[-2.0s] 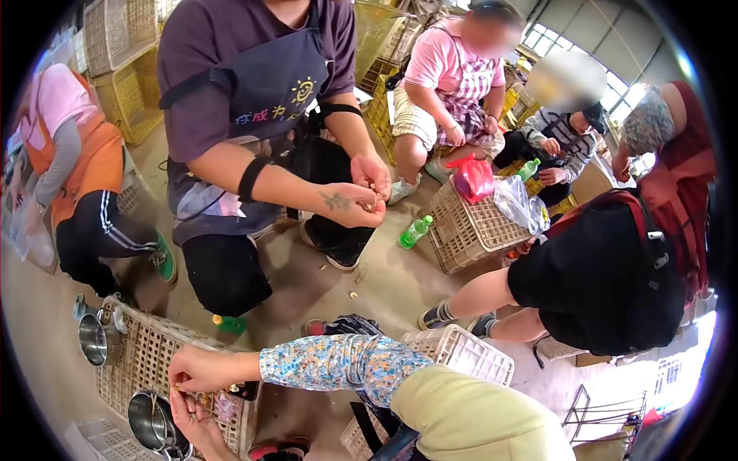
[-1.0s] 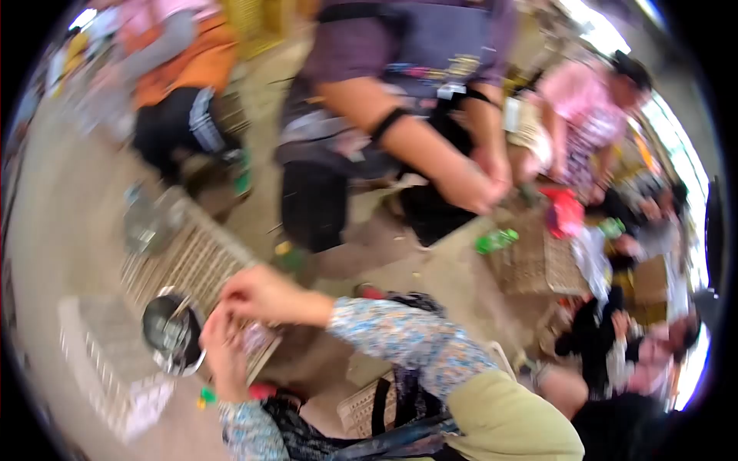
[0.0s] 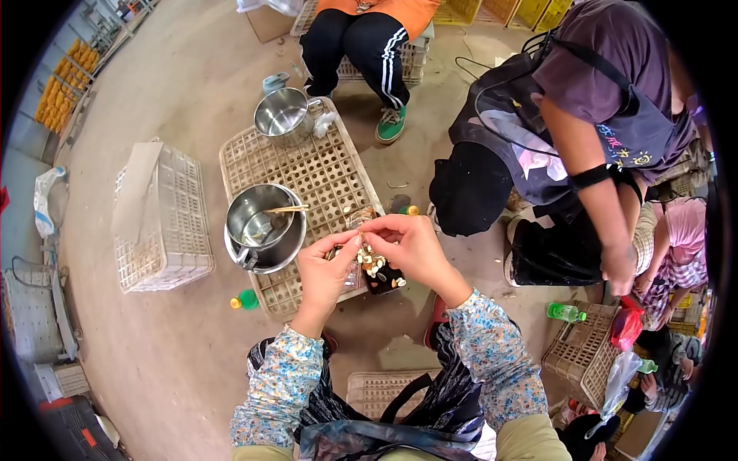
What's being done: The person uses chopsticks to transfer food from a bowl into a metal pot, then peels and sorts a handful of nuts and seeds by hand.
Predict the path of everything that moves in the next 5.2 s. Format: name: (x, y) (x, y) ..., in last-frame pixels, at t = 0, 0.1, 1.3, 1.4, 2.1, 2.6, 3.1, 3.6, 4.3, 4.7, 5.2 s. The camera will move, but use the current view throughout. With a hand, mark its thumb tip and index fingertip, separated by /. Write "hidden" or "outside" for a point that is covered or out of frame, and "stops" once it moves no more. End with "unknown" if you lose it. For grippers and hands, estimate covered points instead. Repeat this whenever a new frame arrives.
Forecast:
handful of mixed nuts and seeds: (334, 251) (334, 252) (340, 258) (339, 258) (241, 296) (196, 323) (214, 311) (310, 274) (348, 272) (336, 258) (341, 261)
left hand: (358, 240)/(358, 233) (358, 240)/(359, 233) (339, 237)/(348, 231) (338, 237)/(347, 230) (235, 277)/(255, 270) (188, 312)/(199, 309) (207, 295)/(222, 288) (304, 250)/(319, 240) (347, 248)/(358, 240) (362, 246)/(368, 239) (368, 249)/(373, 244)
right hand: (368, 237)/(366, 230) (369, 237)/(366, 229) outside outside (336, 334)/(337, 332) (311, 316)/(315, 306) (314, 321)/(315, 318) (291, 360)/(284, 343) (371, 254)/(360, 244) (376, 250)/(370, 237) (378, 252)/(373, 240)

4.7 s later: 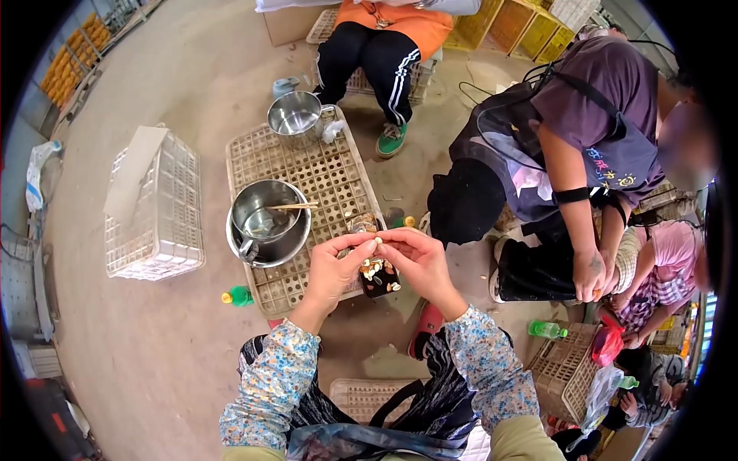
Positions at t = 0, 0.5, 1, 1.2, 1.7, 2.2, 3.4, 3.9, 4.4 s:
handful of mixed nuts and seeds: (345, 252) (348, 256) (348, 259) (348, 259) (351, 259) (360, 264) (354, 260) stops
left hand: (372, 242)/(375, 238) (376, 246)/(379, 244) (375, 250)/(379, 247) (374, 252)/(379, 248) (375, 253)/(375, 243) (376, 262)/(375, 244) (373, 253)/(369, 246) (371, 250)/(373, 251) (355, 243)/(367, 245)

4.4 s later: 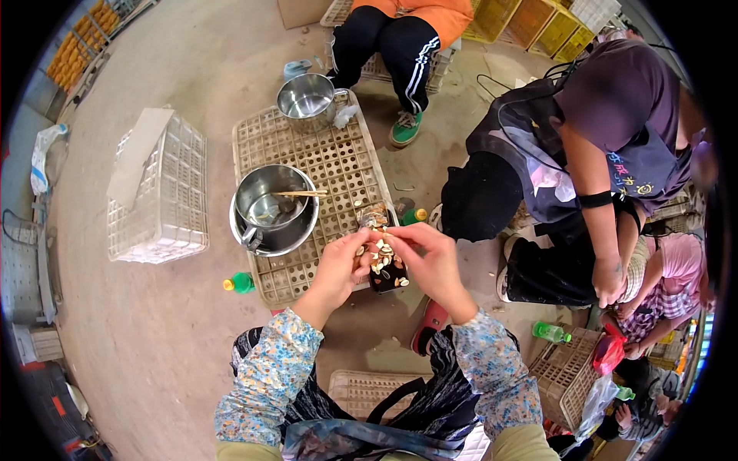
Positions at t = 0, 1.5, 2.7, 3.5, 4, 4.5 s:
left hand: (365, 234)/(378, 237) (362, 229)/(391, 221) (383, 241)/(388, 237) (379, 241)/(385, 239) (379, 240)/(382, 241) (378, 244)/(381, 244)
right hand: (392, 244)/(389, 234) (377, 264)/(376, 251) (393, 244)/(387, 232) stops

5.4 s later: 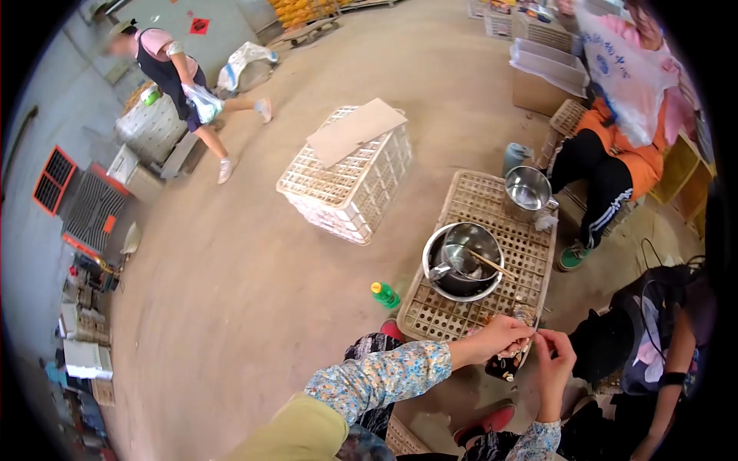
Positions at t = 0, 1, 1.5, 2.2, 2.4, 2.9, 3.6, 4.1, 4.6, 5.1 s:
handful of mixed nuts and seeds: (514, 345) (525, 332) (523, 331) (518, 332) (515, 333) (522, 318) (516, 333) (525, 342) stops
brown almond in shell: hidden (527, 340) (527, 340) (541, 329) (543, 325) (547, 322) hidden hidden hidden hidden
left hand: (531, 328)/(530, 340) (526, 316)/(547, 318) (525, 314)/(548, 316) (528, 317)/(538, 316) (533, 320)/(541, 319) (539, 323)/(543, 319) (532, 319)/(536, 320) (539, 329)/(544, 329) stops
right hand: (541, 339)/(543, 334) (548, 343)/(554, 329) (537, 343)/(543, 331) (542, 339)/(549, 327) (545, 335)/(553, 323) (551, 330)/(553, 318) unknown

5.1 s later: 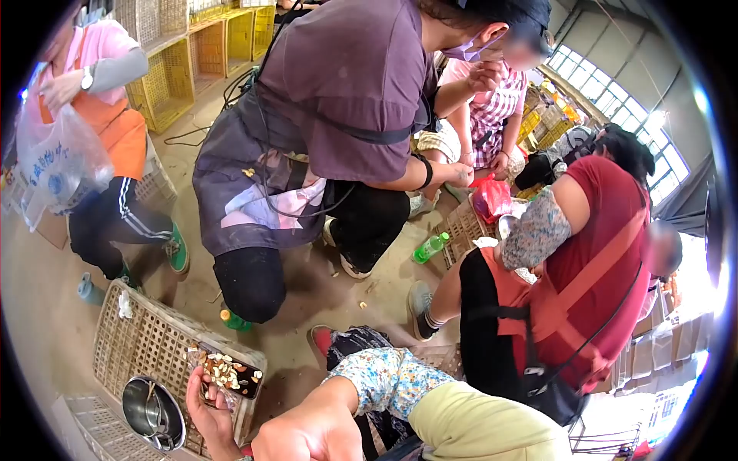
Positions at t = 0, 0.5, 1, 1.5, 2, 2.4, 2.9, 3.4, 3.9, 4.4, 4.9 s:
handful of mixed nuts and seeds: (210, 394) (195, 399) (178, 404) (186, 404) (192, 398) (195, 400) (200, 400) (200, 397) hidden hidden hidden
brown almond in shell: hidden (173, 357) (176, 378) (186, 379) (191, 373) (189, 373) (193, 376) (193, 374) (197, 374) stops
left hand: (193, 379)/(198, 367) (181, 375)/(180, 361) (184, 386)/(172, 374) (192, 385)/(179, 375) (198, 382)/(187, 371) (197, 383)/(186, 369) (203, 388)/(194, 374) stops
right hand: outside (177, 357)/(172, 359) (180, 372)/(180, 374) (190, 376)/(188, 371) (197, 374)/(194, 371) (199, 377)/(194, 371) (203, 381)/(197, 375) (199, 376)/(199, 373) (201, 376)/(202, 370) (204, 375)/(204, 369) (203, 367)/(197, 366)

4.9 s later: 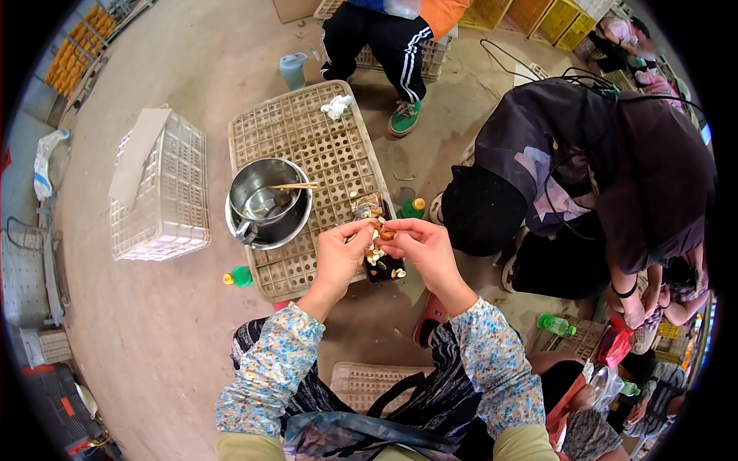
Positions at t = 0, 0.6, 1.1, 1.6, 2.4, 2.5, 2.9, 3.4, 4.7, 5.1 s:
left hand: (372, 226)/(377, 223) (379, 236)/(382, 231) (374, 237)/(379, 238) (371, 229)/(378, 231) (378, 230)/(379, 224) (379, 229)/(378, 221) (373, 227)/(372, 219) (353, 220)/(367, 217) (348, 215)/(382, 210) (352, 210)/(383, 213)
right hand: (396, 231)/(386, 224) (388, 243)/(386, 231) (382, 247)/(377, 235) (387, 236)/(387, 230) (386, 229)/(382, 228) (386, 230)/(383, 229) (391, 225)/(387, 230) outside (377, 252)/(374, 244) (374, 253)/(375, 249)

